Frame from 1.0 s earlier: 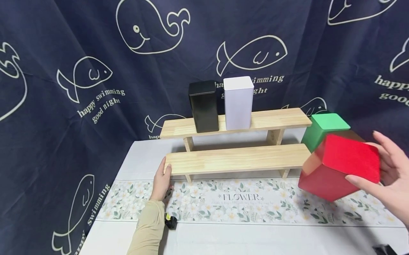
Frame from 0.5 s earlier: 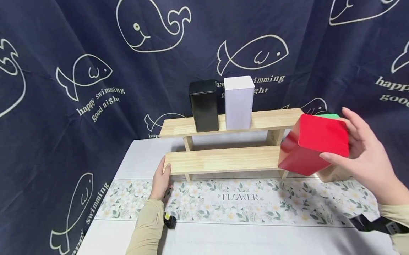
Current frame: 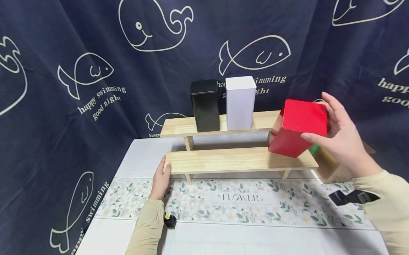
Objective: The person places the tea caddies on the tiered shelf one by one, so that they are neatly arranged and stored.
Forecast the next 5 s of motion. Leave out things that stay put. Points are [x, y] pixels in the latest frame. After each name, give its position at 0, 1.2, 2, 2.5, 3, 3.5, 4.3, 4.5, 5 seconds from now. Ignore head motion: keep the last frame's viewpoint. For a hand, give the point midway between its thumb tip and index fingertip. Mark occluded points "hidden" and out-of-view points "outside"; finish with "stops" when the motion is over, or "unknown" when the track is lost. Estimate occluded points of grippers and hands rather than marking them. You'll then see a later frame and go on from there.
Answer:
red tea caddy: [297, 128] [282, 115] [281, 111] [279, 106] [277, 104] [277, 102] stops
right hand: [320, 117] [302, 96] [295, 98] [287, 103] [286, 107] [285, 108] [294, 109] [301, 111] [316, 119]

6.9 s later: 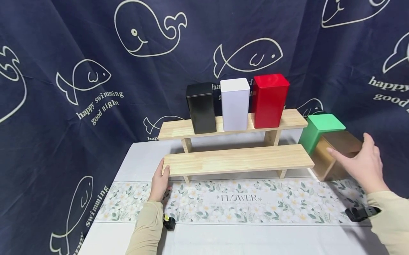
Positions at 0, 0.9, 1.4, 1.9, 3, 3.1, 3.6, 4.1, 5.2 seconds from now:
bronze tea caddy: [337, 156] [339, 156] [345, 157] [352, 155] [307, 160] [300, 161] [266, 161] [240, 161] [219, 160]
right hand: [355, 142] [366, 141] [374, 138] [387, 135] [343, 135] [336, 136] [299, 138] [265, 142] [235, 144]

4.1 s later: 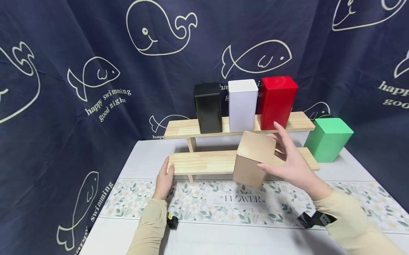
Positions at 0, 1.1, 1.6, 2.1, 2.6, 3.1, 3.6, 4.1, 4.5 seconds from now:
bronze tea caddy: [253, 159] [227, 160] [225, 159] [226, 158] [226, 156] [226, 153] [225, 150] [224, 148] [223, 146]
right hand: [272, 143] [241, 144] [240, 141] [240, 141] [240, 144] [237, 147] [235, 149] unknown

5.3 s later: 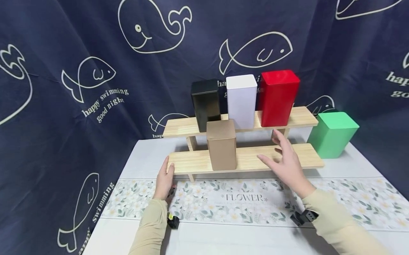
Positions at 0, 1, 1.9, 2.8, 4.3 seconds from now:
green tea caddy: [332, 135] [332, 135] [330, 134] [338, 139] [349, 139]
right hand: [271, 142] [344, 120] [349, 122] [360, 125] [384, 126]

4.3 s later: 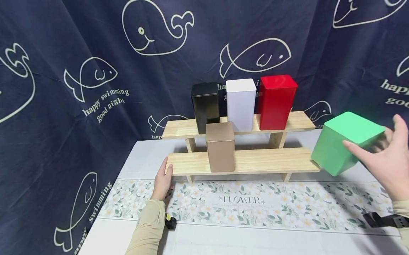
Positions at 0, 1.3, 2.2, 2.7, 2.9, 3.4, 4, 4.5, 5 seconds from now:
green tea caddy: [344, 142] [290, 154] [265, 157] [263, 156] [263, 154] [262, 150] [261, 146] [261, 145] hidden
right hand: [377, 131] [318, 140] [285, 139] [282, 139] [279, 142] [274, 144] stops

